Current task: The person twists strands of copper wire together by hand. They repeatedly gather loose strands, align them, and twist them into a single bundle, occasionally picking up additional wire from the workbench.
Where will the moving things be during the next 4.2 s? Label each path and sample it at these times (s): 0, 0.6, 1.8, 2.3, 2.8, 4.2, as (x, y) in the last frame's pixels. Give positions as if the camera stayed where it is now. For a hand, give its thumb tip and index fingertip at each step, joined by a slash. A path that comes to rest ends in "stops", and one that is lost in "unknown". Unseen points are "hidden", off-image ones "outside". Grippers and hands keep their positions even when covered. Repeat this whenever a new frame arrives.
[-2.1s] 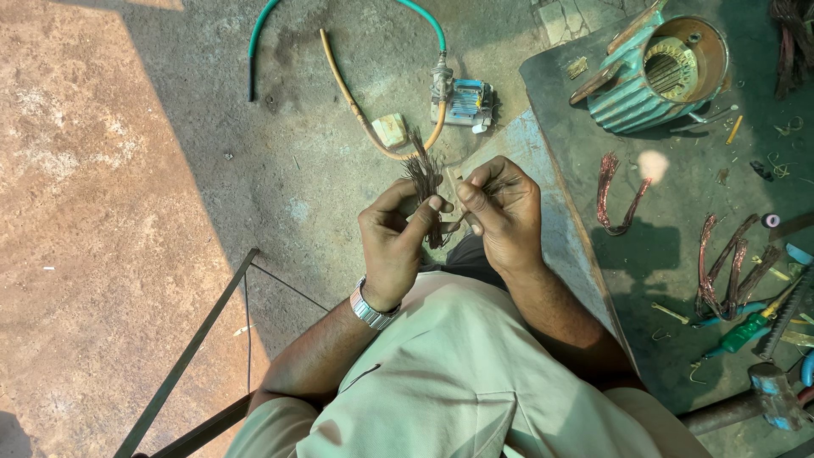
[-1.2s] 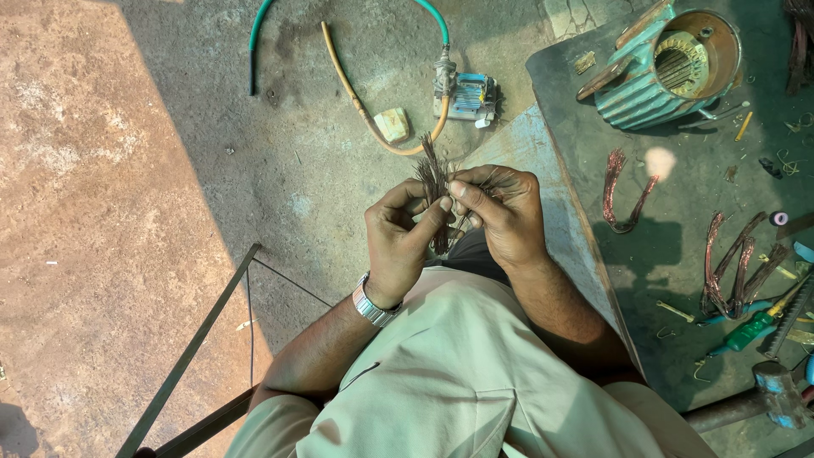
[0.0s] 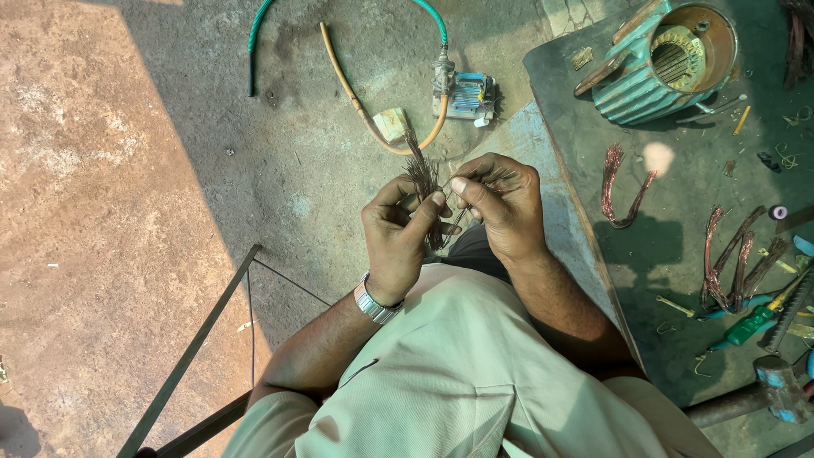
right hand: (460, 183)/(459, 180) (454, 188)/(452, 184) (449, 176)/(445, 170) (449, 179)/(462, 181) (453, 178)/(451, 174) (448, 183)/(457, 175)

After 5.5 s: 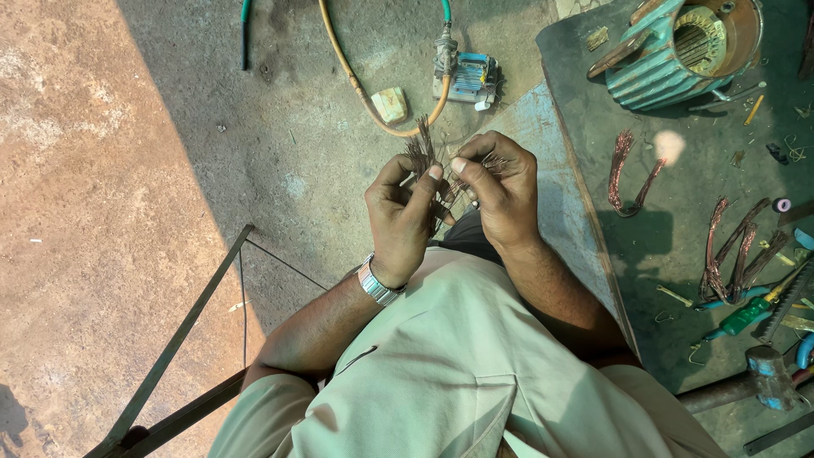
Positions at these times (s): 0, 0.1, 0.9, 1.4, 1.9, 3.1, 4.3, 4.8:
bundle of dark copper wire strands: (429, 170) (426, 169) (430, 169) (430, 167) (434, 166) (432, 168) (410, 164) (413, 164)
left hand: (438, 170)/(437, 177) (435, 168)/(434, 175) (442, 172)/(439, 175) (438, 172)/(439, 171) (441, 172)/(441, 173) (438, 171)/(444, 172) (430, 166)/(420, 167) (432, 169)/(424, 166)
right hand: (460, 164)/(464, 164) (463, 163)/(463, 163) (453, 158)/(450, 157) (455, 158)/(450, 159) (457, 159)/(459, 156) (456, 156)/(460, 147) (470, 169)/(473, 162) (463, 155)/(460, 148)

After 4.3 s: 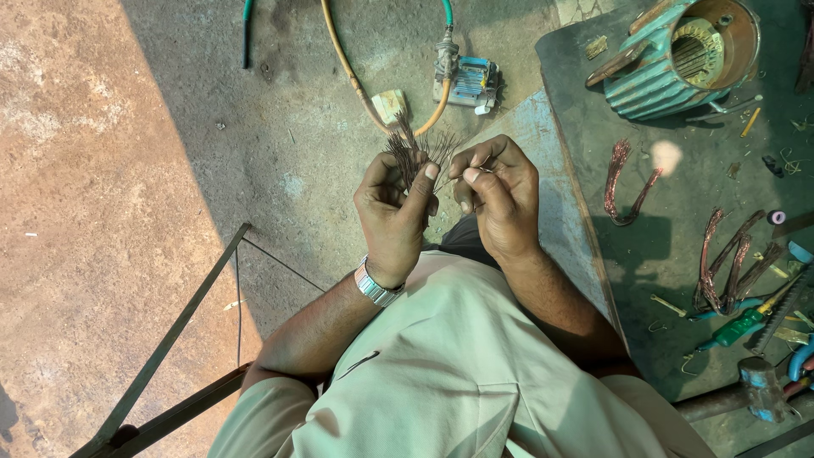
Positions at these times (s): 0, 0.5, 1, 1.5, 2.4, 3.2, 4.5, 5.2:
bundle of dark copper wire strands: (412, 165) (415, 165) (413, 165) (414, 166) (431, 161) (440, 162) stops
left hand: (432, 168)/(422, 168) (434, 171)/(425, 168) (432, 171)/(423, 167) (431, 171)/(422, 169) (448, 167)/(437, 167) (457, 166)/(448, 165) (450, 163)/(450, 163) (457, 164)/(453, 167)
right hand: (472, 171)/(475, 164) (465, 157)/(462, 150) (467, 163)/(473, 151) (465, 165)/(465, 161) (465, 160)/(480, 162) (466, 151)/(474, 148) stops

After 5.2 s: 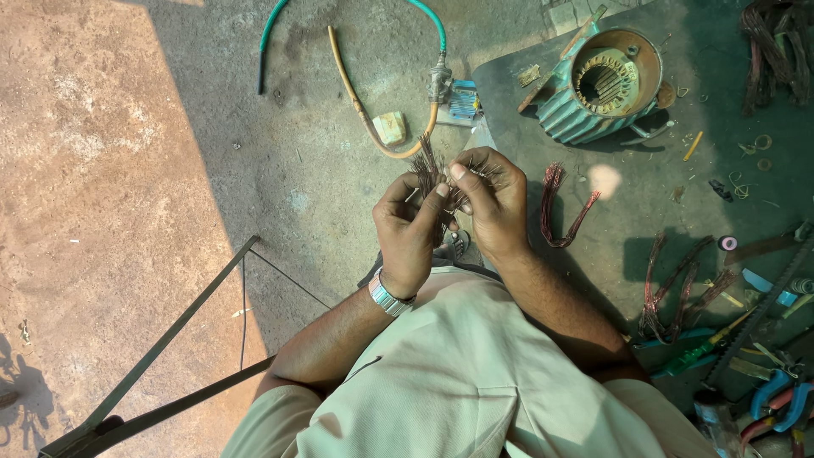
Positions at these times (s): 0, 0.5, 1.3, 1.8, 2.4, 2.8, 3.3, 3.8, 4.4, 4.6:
bundle of dark copper wire strands: (434, 184) (437, 184) (443, 188) (435, 186) (436, 183) (438, 181) (440, 181) (442, 183) (423, 202) (393, 208)
left hand: (443, 187)/(440, 189) (448, 189)/(445, 192) (443, 188)/(442, 185) (435, 185)/(436, 185) (442, 186)/(439, 187) (439, 184)/(439, 184) (444, 188)/(444, 182) (443, 189)/(443, 185) (408, 194)/(409, 193) (383, 205)/(383, 202)
right hand: (457, 171)/(457, 169) (450, 176)/(448, 177) (457, 171)/(450, 172) (453, 176)/(445, 166) (450, 174)/(453, 166) (454, 173)/(453, 170) (450, 178)/(448, 168) (449, 176)/(447, 179) (443, 185)/(439, 182) (403, 200)/(397, 180)

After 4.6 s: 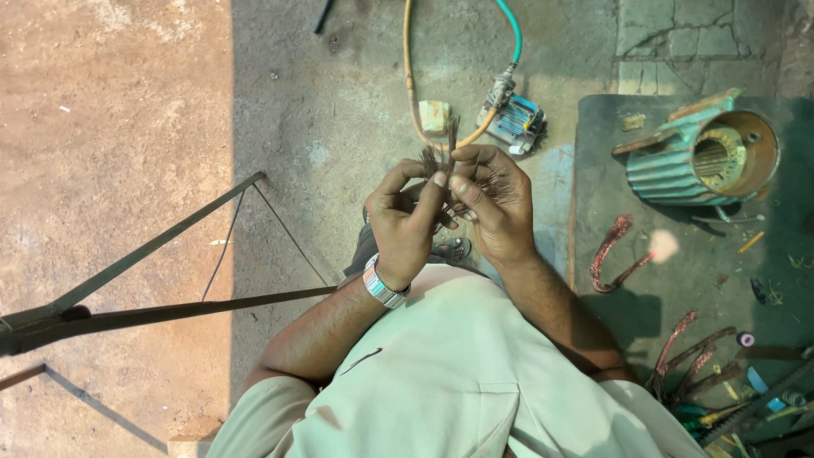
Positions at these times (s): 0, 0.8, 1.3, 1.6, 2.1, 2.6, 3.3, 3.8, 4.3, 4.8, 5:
bundle of dark copper wire strands: (446, 182) (225, 289) (205, 386) (222, 398) (247, 423) (267, 432) outside outside outside outside outside
left hand: (438, 176)/(438, 173) (219, 298)/(207, 286) (209, 396)/(201, 392) (232, 404)/(225, 403) (250, 428)/(253, 422) (274, 434)/(276, 432) outside outside outside outside outside
right hand: (461, 178)/(460, 156) (217, 262)/(217, 257) (199, 375)/(197, 373) (214, 390)/(216, 386) (229, 417)/(240, 404) (264, 428)/(256, 409) outside outside outside outside outside

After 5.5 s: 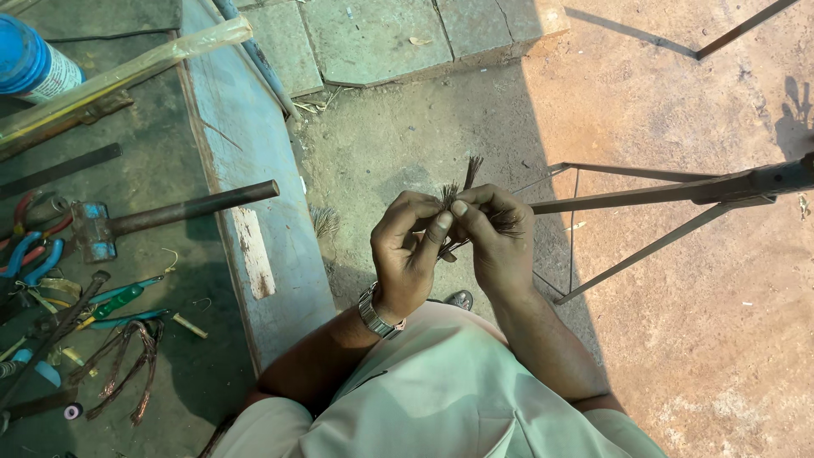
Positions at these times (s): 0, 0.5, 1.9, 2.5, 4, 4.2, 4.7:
bundle of dark copper wire strands: (455, 216) (408, 232) (287, 215) (270, 122) (270, 100) stops
left hand: (442, 216)/(443, 214) (385, 229)/(391, 225) (273, 222)/(268, 218) (266, 130)/(261, 129) (260, 111)/(254, 103) (263, 109)/(254, 102) (254, 113)/(245, 108)
right hand: (456, 207)/(454, 203) (427, 209)/(411, 199) (288, 212)/(283, 201) (260, 103)/(274, 108) (265, 98)/(257, 92) (265, 96)/(267, 99) (268, 92)/(268, 96)

